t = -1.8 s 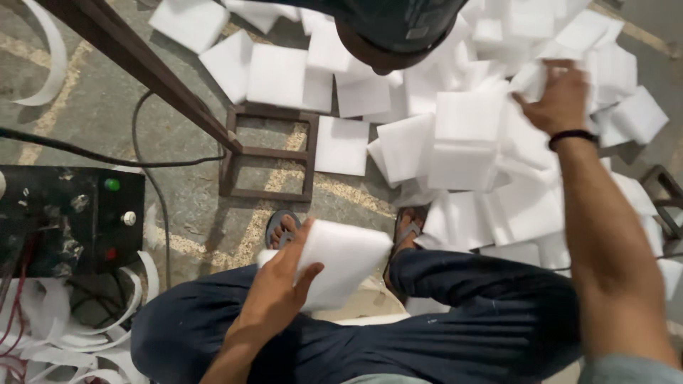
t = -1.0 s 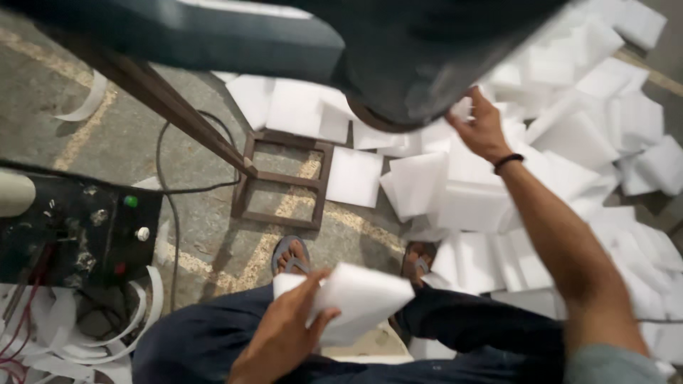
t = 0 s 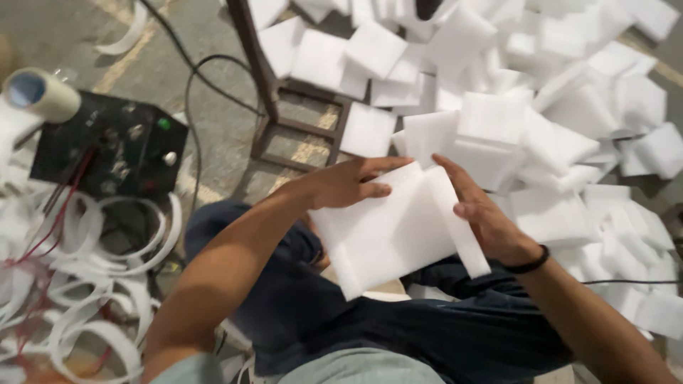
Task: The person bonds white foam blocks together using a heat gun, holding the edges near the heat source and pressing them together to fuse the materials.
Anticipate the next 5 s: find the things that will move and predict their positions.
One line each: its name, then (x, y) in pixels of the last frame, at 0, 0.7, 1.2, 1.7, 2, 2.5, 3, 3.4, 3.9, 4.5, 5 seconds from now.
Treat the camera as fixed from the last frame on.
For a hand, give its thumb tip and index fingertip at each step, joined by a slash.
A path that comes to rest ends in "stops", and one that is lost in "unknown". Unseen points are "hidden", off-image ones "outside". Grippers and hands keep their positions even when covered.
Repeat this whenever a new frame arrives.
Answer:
L-shaped white foam piece: (379, 233) (379, 231) (386, 177) (370, 101) (379, 149) (390, 169) (417, 190) (422, 184) (436, 158) (425, 190) (410, 189)
white foam block: (459, 222) (447, 213) (457, 155) (445, 81) (439, 126) (397, 109) (371, 148) (367, 160) (382, 124) (372, 172) (402, 174)
left hand: (392, 192)/(413, 160) (397, 194)/(419, 159) (402, 141)/(418, 108) (380, 53)/(394, 20) (399, 110)/(413, 77) (377, 156)/(363, 127) (355, 149)/(347, 112) (386, 135)/(385, 107) (401, 92)/(404, 64) (354, 137)/(360, 123) (369, 196)/(374, 175)
right hand: (452, 207)/(433, 158) (433, 185)/(427, 152) (458, 105)/(427, 91) (427, 24)/(408, 39) (434, 72)/(412, 63) (486, 129)/(479, 121) (444, 138)/(434, 140) (432, 124)/(425, 125) (442, 94)/(444, 95) (409, 222)/(400, 193) (423, 238)/(442, 212)

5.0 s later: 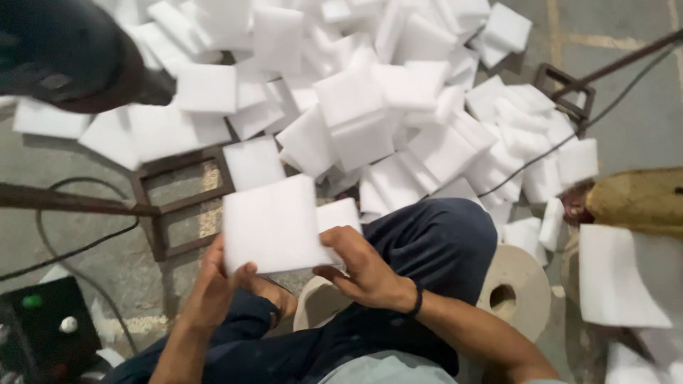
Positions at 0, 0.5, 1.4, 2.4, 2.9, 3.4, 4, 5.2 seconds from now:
L-shaped white foam piece: (283, 229) (239, 235) (285, 259) (251, 278) hidden hidden (271, 215) (640, 309)
white foam block: (267, 222) (226, 225) (235, 254) (231, 244) hidden hidden (317, 252) (602, 331)
left hand: (249, 261)/(251, 229) (232, 250)/(182, 218) (297, 281)/(272, 226) (253, 305)/(260, 255) unknown
right hand: (316, 272)/(317, 238) (514, 213)/(536, 200) (441, 104)/(447, 107) (416, 263)/(411, 246) (466, 243)/(441, 231) (590, 184)/(580, 161) (471, 244)/(473, 215) (605, 362)/(625, 350)

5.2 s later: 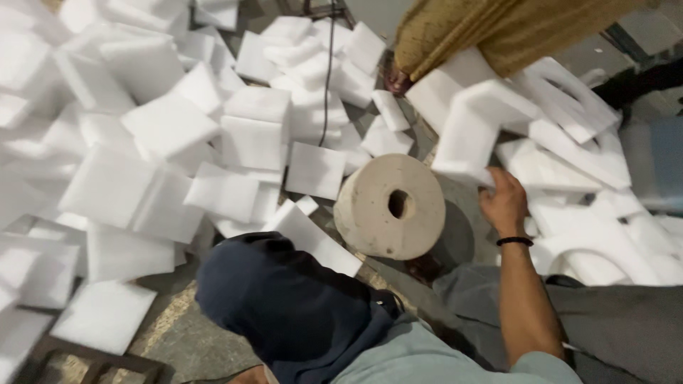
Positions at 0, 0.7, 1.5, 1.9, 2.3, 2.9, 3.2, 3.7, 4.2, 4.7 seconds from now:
L-shaped white foam piece: (472, 133) (470, 190) hidden hidden hidden hidden hidden hidden hidden hidden
white foam block: (464, 171) (460, 210) hidden hidden hidden hidden hidden hidden hidden hidden
white foam block: hidden hidden (232, 174) (302, 146) (205, 127) (160, 134) (139, 301) (142, 334) outside outside
white foam block: (128, 254) (128, 254) (128, 254) (128, 254) (132, 254) (77, 285) outside outside outside outside
left hand: (227, 374)/(200, 350) outside/(208, 375) (212, 332)/(172, 326) (126, 258)/(108, 285) (145, 265)/(129, 287) (113, 287)/(97, 301) outside outside outside outside
right hand: (484, 188)/(487, 168) (380, 188)/(386, 162) (241, 183)/(242, 150) (303, 155)/(293, 129) (214, 142)/(216, 78) (176, 146)/(144, 70) (102, 288)/(58, 241) (107, 372)/(57, 297) outside/(36, 381) outside/(18, 373)

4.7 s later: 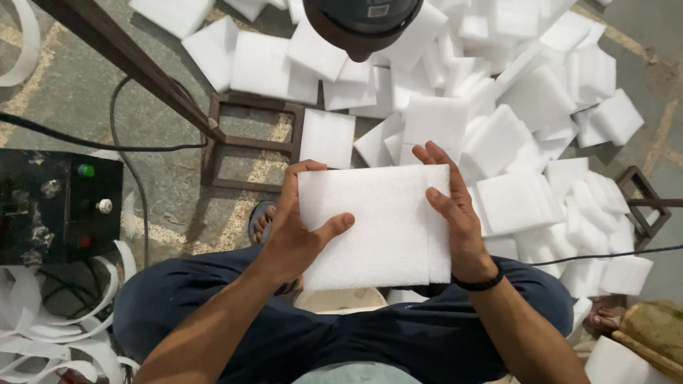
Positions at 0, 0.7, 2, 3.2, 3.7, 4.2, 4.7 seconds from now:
white foam block: (438, 224) (431, 221) (402, 101) (400, 163) (406, 192) (381, 169) (364, 270)
white foam block: (363, 227) (351, 231) (286, 105) (418, 155) (414, 178) (393, 169) (548, 282)
white foam block: (439, 164) (439, 164) (439, 164) (439, 164) (439, 164) (506, 134) (480, 228)
left hand: (353, 219)/(323, 169) (348, 219)/(316, 169) (322, 94)/(293, 55) (343, 179)/(333, 155) (337, 208)/(335, 178) (329, 178)/(320, 161) (422, 205)/(405, 188)
right hand: (427, 193)/(428, 146) (417, 186)/(417, 149) (412, 48)/(401, 35) unknown

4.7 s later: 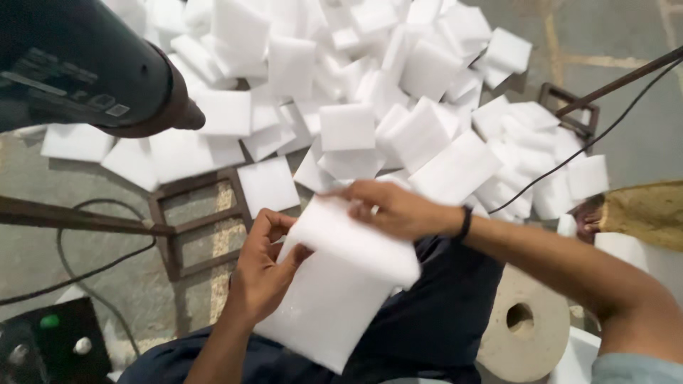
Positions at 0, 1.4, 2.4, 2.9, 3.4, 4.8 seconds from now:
white foam block: (280, 325) (236, 369) (220, 320) (193, 255) (273, 305) (357, 176)
white foam block: (326, 309) (283, 317) (258, 263) (224, 202) (299, 248) (303, 186)
white foam block: (357, 240) (269, 323) (164, 254) (167, 185) (238, 234) (164, 231)
left hand: (311, 237)/(295, 226) (282, 300)/(283, 227) (243, 231)/(241, 179) (205, 176)/(212, 127) (284, 231)/(267, 179) (229, 160)/(227, 136)
right hand: (353, 211)/(331, 195) (311, 272)/(294, 217) (259, 168)/(246, 162) (234, 104)/(219, 114) (299, 166)/(294, 153) (270, 132)/(282, 136)

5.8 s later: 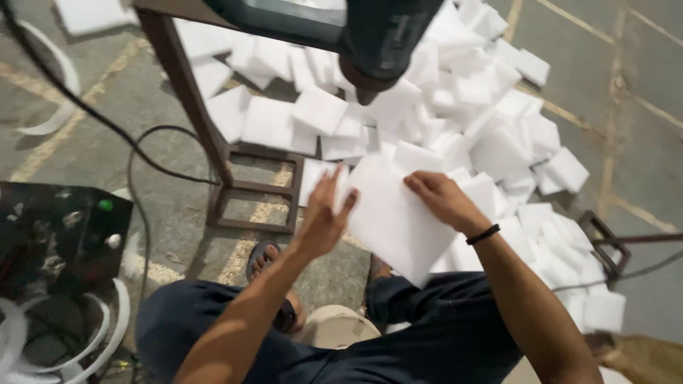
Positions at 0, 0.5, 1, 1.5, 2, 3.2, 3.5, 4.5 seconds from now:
white foam block: (440, 251) outside outside hidden hidden hidden hidden hidden
white foam block: (400, 219) (650, 246) outside hidden hidden hidden hidden hidden
white foam block: (347, 192) (577, 261) outside hidden hidden hidden hidden hidden
white foam block: (416, 160) (416, 160) (416, 160) (416, 160) (416, 160) (528, 336) (559, 308) (415, 263)
white foam block: (317, 181) (317, 181) (317, 181) (317, 181) (317, 181) (329, 205) (329, 203) (367, 245)
left hand: (355, 192)/(335, 166) (352, 309)/(372, 260) (285, 300)/(304, 257) (363, 301)/(375, 257) (339, 304)/(345, 258) (357, 224)/(329, 187) (334, 234)/(339, 178) (349, 296)/(397, 225)
right hand: (406, 183)/(404, 187) (640, 270)/(666, 263) outside (568, 373)/(579, 374) (443, 201)/(460, 168) (537, 340)/(563, 332) (548, 293)/(575, 267) (406, 229)/(392, 203)

